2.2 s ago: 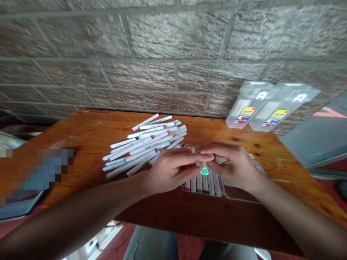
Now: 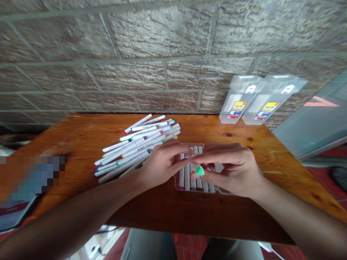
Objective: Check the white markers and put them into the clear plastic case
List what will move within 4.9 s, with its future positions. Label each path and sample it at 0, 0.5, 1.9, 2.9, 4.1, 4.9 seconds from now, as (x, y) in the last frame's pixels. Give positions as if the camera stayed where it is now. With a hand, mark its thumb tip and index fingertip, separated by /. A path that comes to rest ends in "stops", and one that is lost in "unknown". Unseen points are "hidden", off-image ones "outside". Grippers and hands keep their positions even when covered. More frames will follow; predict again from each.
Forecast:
white marker with green end: (197, 167) (197, 167) (196, 169) (196, 169) (200, 152) (203, 140)
left hand: (194, 160)/(194, 157) (195, 161)/(194, 157) (194, 160)/(193, 158) (194, 161)/(194, 158) (191, 156)/(193, 154) (188, 146)/(188, 145)
right hand: (193, 175)/(187, 161) (193, 175)/(186, 161) (192, 175)/(188, 165) (193, 176)/(187, 165) (197, 160)/(199, 152) (204, 141)/(208, 140)

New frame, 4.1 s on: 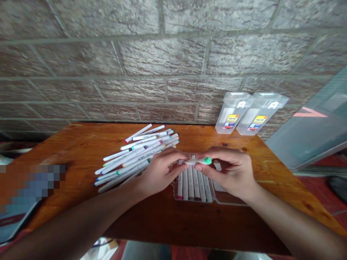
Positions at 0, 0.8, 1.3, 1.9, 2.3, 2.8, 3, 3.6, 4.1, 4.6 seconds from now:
white marker with green end: (197, 162) (199, 150) (199, 157) (229, 156) (222, 173) (216, 173) (215, 174) stops
left hand: (189, 165)/(191, 163) (186, 156)/(186, 155) (193, 147)/(192, 145) (212, 154)/(216, 150) (232, 212)/(226, 206) (222, 203)/(219, 203) (223, 203)/(220, 204) (223, 203)/(220, 206) stops
right hand: (195, 170)/(196, 162) (200, 152)/(204, 150) (194, 161)/(194, 156) (220, 149)/(218, 132) (213, 161)/(213, 151) (209, 165)/(210, 157) (208, 167)/(208, 159) (207, 167)/(206, 161) (208, 166)/(206, 162) (208, 164)/(205, 160)

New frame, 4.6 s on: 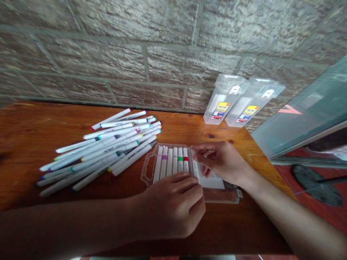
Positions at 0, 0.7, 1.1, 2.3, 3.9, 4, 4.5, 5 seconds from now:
left hand: (201, 201)/(196, 206) (201, 199)/(198, 202) (203, 197)/(197, 198) (214, 207)/(200, 193) (124, 132)/(127, 131) (123, 131)/(127, 130) (125, 126)/(126, 124) (107, 119)/(117, 121)
right hand: (190, 157)/(189, 153) (194, 155)/(190, 154) (195, 156)/(191, 154) (204, 143)/(201, 145) (194, 131)/(195, 139) (194, 131)/(195, 139) unknown

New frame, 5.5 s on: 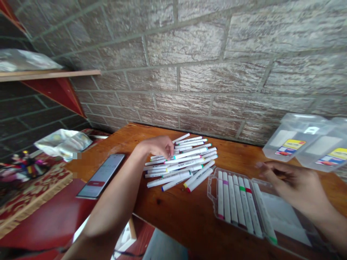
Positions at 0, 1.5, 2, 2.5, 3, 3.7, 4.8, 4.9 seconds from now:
white marker with black band: (183, 155) (219, 159) (254, 161) (261, 161) (260, 165) (257, 165) stops
left hand: (169, 160)/(170, 158) (224, 158)/(218, 153) (247, 158)/(236, 153) (242, 164)/(242, 155) (243, 163)/(244, 161) (238, 163)/(241, 160) (238, 165)/(241, 159) (239, 167)/(241, 158)
right hand: (262, 167)/(257, 167) (251, 173)/(244, 171) (263, 164)/(255, 163) (274, 158)/(271, 162) (271, 162)/(270, 163) (268, 163)/(265, 165) (270, 162)/(266, 169) (270, 162)/(265, 170)

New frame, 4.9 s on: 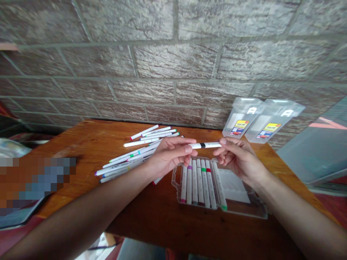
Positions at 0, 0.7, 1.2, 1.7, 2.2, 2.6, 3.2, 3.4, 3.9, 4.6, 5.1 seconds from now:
white marker with black band: (209, 145) (210, 144) (207, 145) (206, 147) (205, 148) (207, 157) (206, 158) (204, 153) (199, 147) (196, 143) (196, 143)
left hand: (194, 149)/(196, 141) (192, 144)/(195, 143) (195, 146)/(193, 144) (196, 148)/(191, 149) (196, 149)/(191, 149) (200, 158)/(197, 158) (199, 155)/(199, 156) (195, 148)/(195, 150) (187, 140)/(188, 142) (184, 136)/(185, 138) (184, 136)/(185, 138)
right hand: (220, 140)/(218, 149) (219, 141)/(217, 143) (215, 143)/(214, 144) (212, 145)/(212, 147) (210, 147)/(210, 149) (201, 160)/(203, 162) (200, 159)/(202, 161) (202, 157)/(202, 156) (208, 149)/(206, 149) (217, 146)/(210, 141) (218, 147)/(211, 140)

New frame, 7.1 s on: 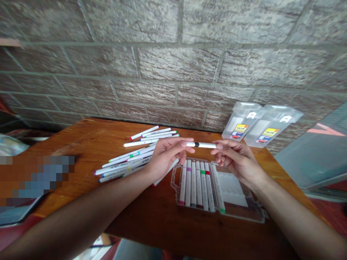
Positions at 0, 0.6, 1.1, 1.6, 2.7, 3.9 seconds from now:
white marker with black band: (204, 145) (204, 145) (204, 145) (202, 147) (207, 159) (198, 148)
left hand: (189, 144)/(194, 139) (187, 143)/(194, 139) (189, 143)/(194, 140) (193, 145)/(193, 144) (199, 161)/(200, 162) (189, 143)/(187, 147)
right hand: (217, 147)/(214, 143) (218, 147)/(214, 143) (217, 147)/(214, 143) (213, 147)/(210, 145) (199, 163)/(205, 165) (210, 151)/(208, 148)

